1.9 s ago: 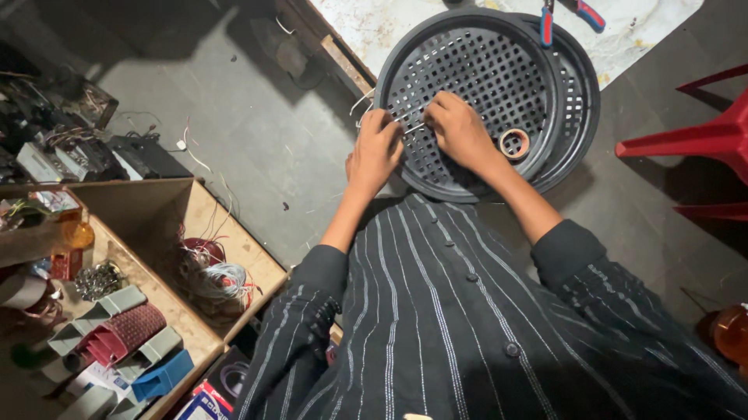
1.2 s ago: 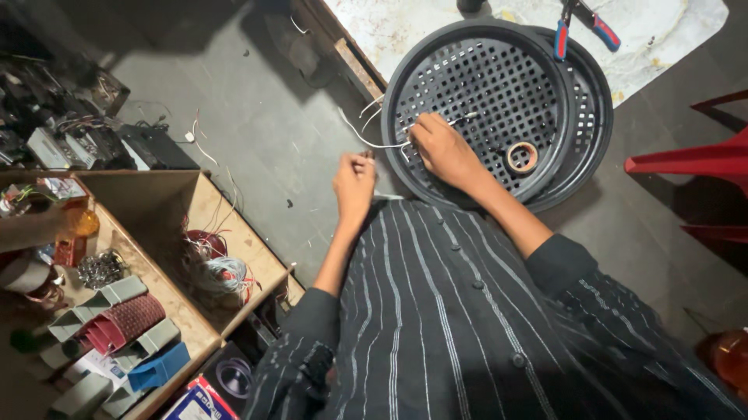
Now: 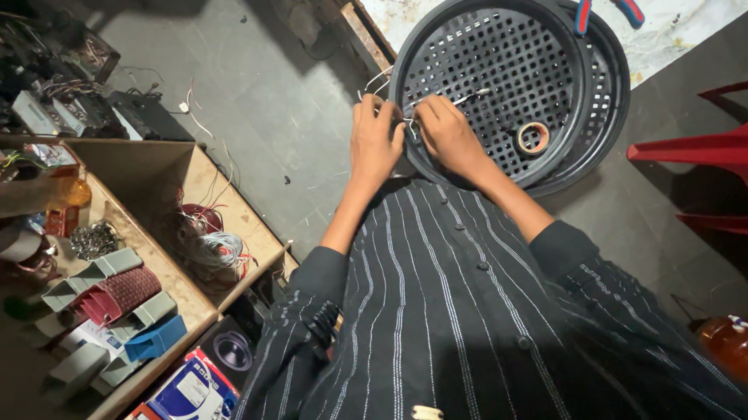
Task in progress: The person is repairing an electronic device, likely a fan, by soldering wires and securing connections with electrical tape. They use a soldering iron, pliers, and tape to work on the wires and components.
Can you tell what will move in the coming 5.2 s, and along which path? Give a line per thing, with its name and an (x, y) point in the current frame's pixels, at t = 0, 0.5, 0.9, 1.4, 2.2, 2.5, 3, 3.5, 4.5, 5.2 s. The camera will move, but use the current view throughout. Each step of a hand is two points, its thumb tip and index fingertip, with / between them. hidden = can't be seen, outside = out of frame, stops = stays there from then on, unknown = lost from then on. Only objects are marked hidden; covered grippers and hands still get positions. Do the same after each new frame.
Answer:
long white wire lead: (409, 120) (411, 121) (416, 122) (422, 121) (425, 122) (425, 124) (416, 129) (416, 128) (414, 122) (413, 119)
left hand: (403, 126)/(395, 113) (412, 134)/(406, 131) (412, 134)/(407, 132) (420, 134)/(418, 123) (419, 133)/(416, 124) (416, 137)/(416, 126) (412, 137)/(403, 125) (410, 138)/(403, 129) (413, 133)/(409, 121) (415, 130)/(406, 118)
right hand: (421, 124)/(420, 117) (424, 124)/(423, 117) (429, 125)/(428, 114) (429, 127)/(428, 116) (578, 97)/(577, 93) (605, 150)/(608, 145) (497, 114)/(500, 94) (451, 119)/(451, 108) (429, 124)/(428, 116) (418, 123)/(422, 106)

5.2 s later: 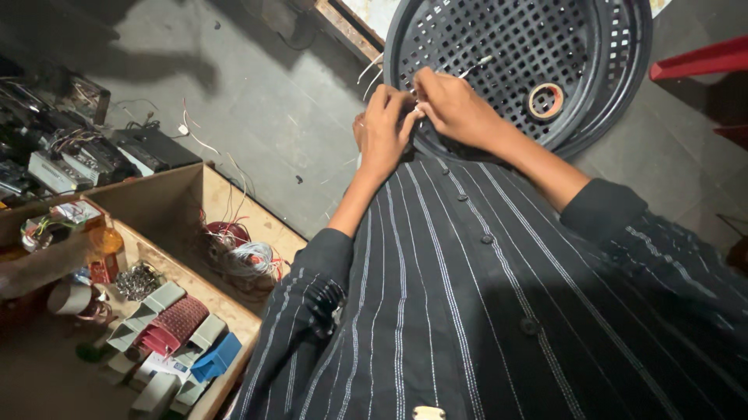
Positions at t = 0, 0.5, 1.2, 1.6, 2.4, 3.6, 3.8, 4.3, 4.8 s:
long white wire lead: (416, 103) (414, 100) (412, 100) (414, 101) (415, 109) (420, 100) (419, 98) (414, 83) (407, 83)
left hand: (421, 114)/(409, 103) (420, 111)/(412, 106) (413, 109)/(403, 101) (415, 108)/(402, 102) (421, 118)/(405, 103) (422, 110)/(414, 101) (416, 108)/(413, 99) (412, 101)/(406, 94) (400, 101)/(372, 80)
right hand: (423, 106)/(423, 87) (422, 114)/(422, 102) (434, 110)/(418, 95) (429, 112)/(420, 99) (427, 107)/(425, 99) (433, 97)/(434, 87) (433, 101)/(433, 91) (423, 96)/(423, 83) (428, 90)/(419, 78)

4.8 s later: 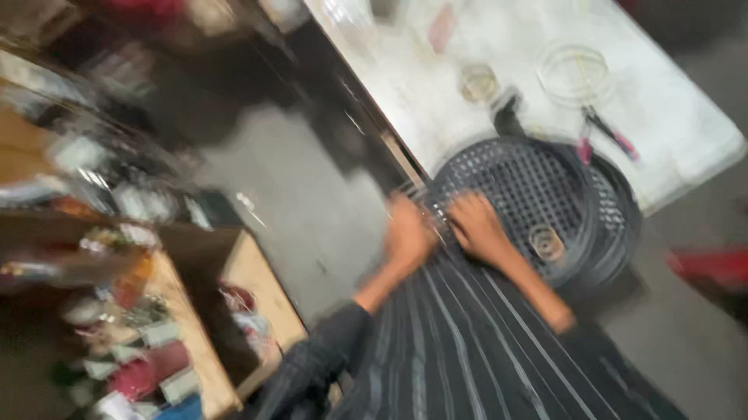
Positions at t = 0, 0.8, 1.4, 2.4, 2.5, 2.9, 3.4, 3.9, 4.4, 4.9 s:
long white wire lead: (441, 216) (442, 224) (440, 230) (438, 233) (437, 235) (439, 231) (445, 229) stops
short white wire piece: hidden hidden hidden hidden hidden hidden hidden hidden (432, 70) (459, 199)
left hand: (432, 227)/(414, 207) (443, 227)/(418, 244) (445, 232)/(438, 227) (439, 234)/(420, 223) (438, 234)/(414, 223) (438, 232)/(427, 234) (442, 230)/(433, 222) (443, 233)/(434, 229) (445, 233)/(437, 224) (443, 231)/(442, 222)
right hand: (455, 225)/(451, 214) (453, 229)/(450, 224) (449, 233)/(449, 226) (448, 236)/(450, 227) (449, 237)/(451, 230) (445, 229)/(447, 222) (447, 161)/(449, 159) (395, 62)/(405, 58) (418, 58)/(422, 60) (477, 178)/(484, 164)

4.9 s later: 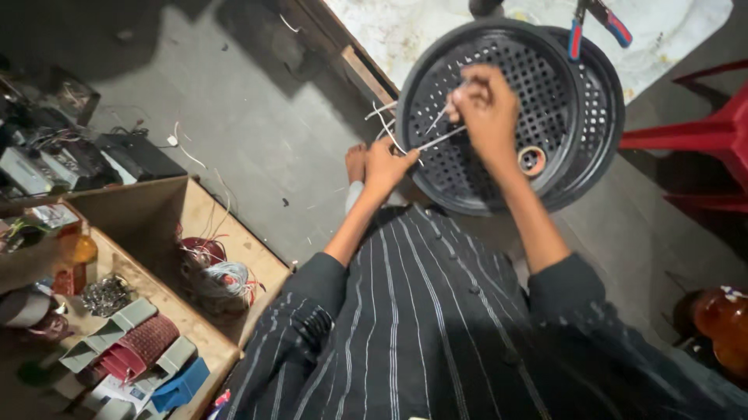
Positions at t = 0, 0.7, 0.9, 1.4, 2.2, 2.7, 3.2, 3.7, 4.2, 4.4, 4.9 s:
short white wire piece: (437, 119) (437, 166) (432, 173) (421, 180) (420, 172) (406, 154) (405, 157) (422, 155) stops
left hand: (417, 153)/(414, 143) (410, 163)/(407, 156) (408, 167)/(404, 160) (405, 165)/(402, 154) (407, 153)/(404, 139) (380, 133)/(376, 143) (394, 140)/(402, 136) (413, 153)/(417, 148) stops
right hand: (457, 91)/(464, 72) (458, 172)/(461, 177) (453, 181)/(456, 187) (430, 199)/(433, 198) (429, 182)/(431, 180) (417, 171)/(423, 164) (417, 170)/(422, 167) (421, 163)/(426, 159) stops

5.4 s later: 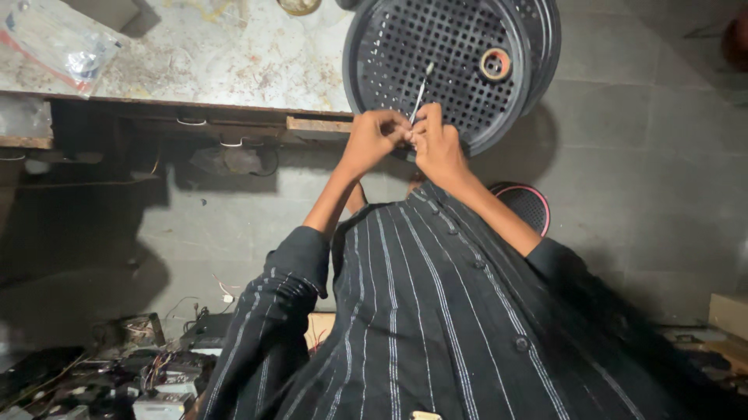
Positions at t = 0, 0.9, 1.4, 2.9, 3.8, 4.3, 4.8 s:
long white wire lead: (413, 121) (410, 120) (403, 122) (403, 126) (395, 123) stops
short white wire piece: (409, 132) (413, 124) (408, 125) (414, 131) (397, 121) stops
left hand: (404, 129)/(406, 126) (401, 132)/(395, 117) (403, 139)/(386, 139) (400, 133)/(391, 131) stops
right hand: (417, 133)/(420, 116) (425, 120)/(428, 112) (418, 101)/(414, 96) (423, 133)/(422, 121) (382, 102)/(383, 103) (390, 108)/(392, 107) (402, 109)/(402, 106)

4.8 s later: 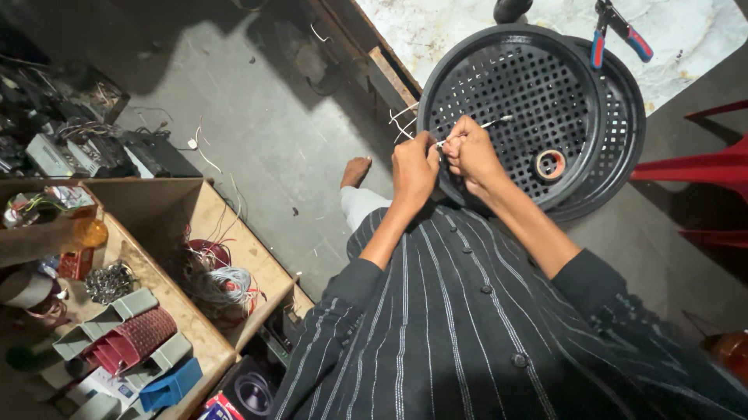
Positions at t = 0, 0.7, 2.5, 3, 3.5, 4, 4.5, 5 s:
short white wire piece: (442, 142) (439, 145) hidden (440, 162) (440, 162) (436, 143) stops
red and blue handled cutting pliers: (614, 28) (614, 28) (614, 28) (609, 58) (606, 83) (454, 166) (438, 162) (437, 161)
left hand: (434, 146)/(431, 142) (433, 146)/(429, 145) (433, 156)/(437, 146) (406, 156)/(402, 135) (429, 166)/(441, 139) (442, 138)/(432, 131) (449, 140)/(441, 133) (452, 141)/(442, 139)
right hand: (451, 141)/(453, 137) (447, 140)/(446, 142) (502, 129)/(501, 120) unknown

